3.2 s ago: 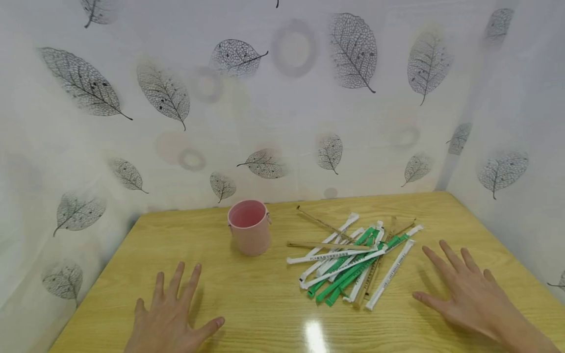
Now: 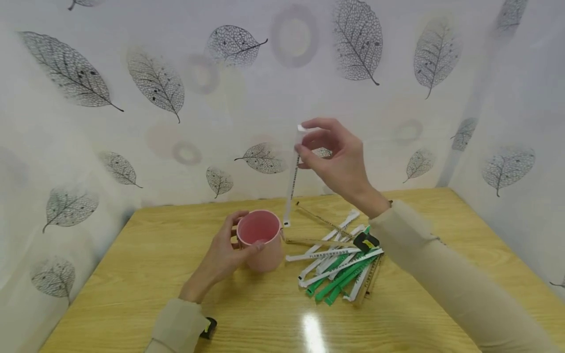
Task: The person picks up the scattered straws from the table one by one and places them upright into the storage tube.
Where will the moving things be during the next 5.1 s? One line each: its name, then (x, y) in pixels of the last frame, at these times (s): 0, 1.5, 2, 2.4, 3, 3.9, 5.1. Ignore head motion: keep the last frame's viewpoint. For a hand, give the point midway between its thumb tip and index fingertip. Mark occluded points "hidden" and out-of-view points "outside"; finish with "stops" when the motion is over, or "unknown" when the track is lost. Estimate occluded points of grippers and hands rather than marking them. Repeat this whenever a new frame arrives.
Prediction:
white wrapped straw: (293, 176) (240, 214) stops
white wrapped straw: (343, 267) (340, 268) (330, 260) (331, 260) (338, 214) (283, 178) (268, 217)
right hand: (300, 139) (333, 268) (319, 264) (309, 262) (319, 198) (283, 150) (263, 200)

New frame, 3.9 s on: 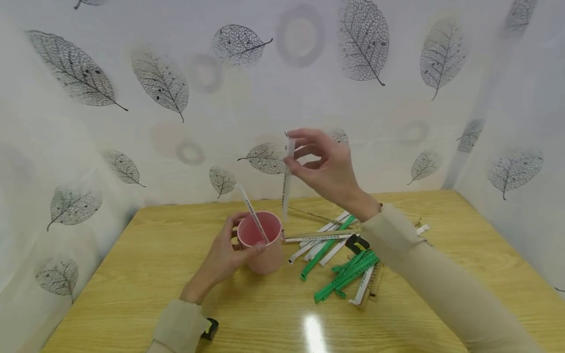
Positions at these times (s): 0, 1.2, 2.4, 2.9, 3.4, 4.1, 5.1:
white wrapped straw: (287, 178) (272, 218) (245, 213) stops
white wrapped straw: (324, 238) (324, 238) (315, 236) (314, 212) (291, 188) (260, 192) (242, 215)
left hand: (256, 230) (255, 230) (243, 231) unknown
right hand: (288, 151) (267, 201) (286, 238) (297, 204) (282, 165) (259, 165) (271, 203)

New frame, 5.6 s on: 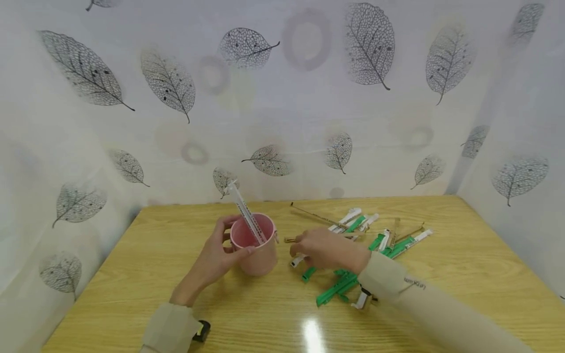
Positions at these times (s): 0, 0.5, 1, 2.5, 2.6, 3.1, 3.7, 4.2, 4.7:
white wrapped straw: (325, 236) (324, 237) (327, 224) (270, 192) (268, 200) (267, 217) (252, 216) stops
brown wrapped straw: (321, 218) (321, 218) (321, 218) (321, 218) (321, 218) (321, 218) (321, 218) (321, 218) (300, 221)
right hand: (299, 260) (299, 260) (302, 225) (269, 162) (264, 171) (263, 198) (271, 197) (288, 216) (285, 217)

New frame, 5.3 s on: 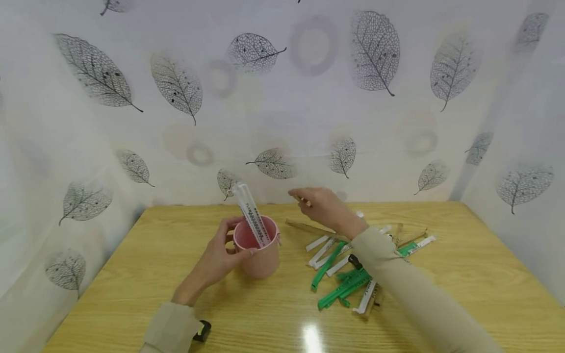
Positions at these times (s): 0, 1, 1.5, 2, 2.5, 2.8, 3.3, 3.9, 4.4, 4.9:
brown wrapped straw: (316, 211) (310, 180) (281, 181) (272, 203) (267, 216) (264, 212) (258, 211) stops
brown wrapped straw: (315, 230) (315, 230) (315, 230) (315, 230) (315, 230) (315, 230) (315, 230) (301, 247) (302, 241) (304, 217)
right hand: (293, 199) (304, 154) (277, 153) (264, 178) (261, 203) (265, 202) (303, 252) (317, 275) (304, 262) (304, 206)

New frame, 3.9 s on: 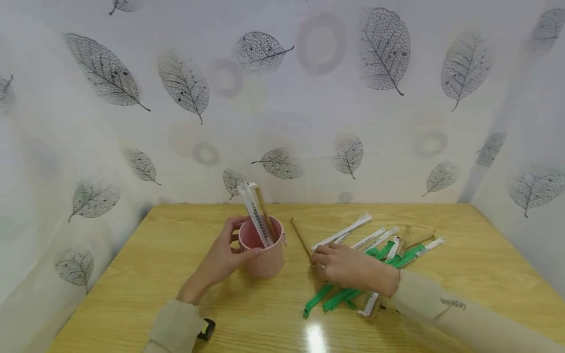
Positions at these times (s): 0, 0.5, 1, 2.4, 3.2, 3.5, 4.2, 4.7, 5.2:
brown wrapped straw: (307, 249) (308, 243) (312, 219) (277, 210) (277, 212) (272, 211) stops
green wrapped straw: (330, 285) (330, 285) (330, 285) (330, 285) (330, 285) (330, 285) (337, 275) (335, 269) (333, 248)
right hand: (323, 276) (309, 263) (310, 207) (273, 189) (278, 201) (290, 232) (311, 306) (308, 295) (308, 242)

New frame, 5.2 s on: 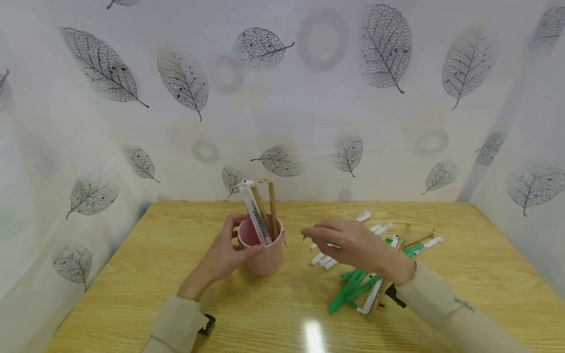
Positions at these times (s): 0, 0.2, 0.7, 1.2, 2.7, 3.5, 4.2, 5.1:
green wrapped straw: (333, 246) (338, 236) (317, 199) (287, 186) (278, 213) (270, 207) stops
green wrapped straw: (352, 284) (352, 284) (352, 284) (352, 284) (352, 284) (355, 275) (351, 266) (362, 237)
right hand: (308, 240) (318, 218) (317, 170) (297, 150) (286, 210) (331, 303) (330, 296) (346, 229)

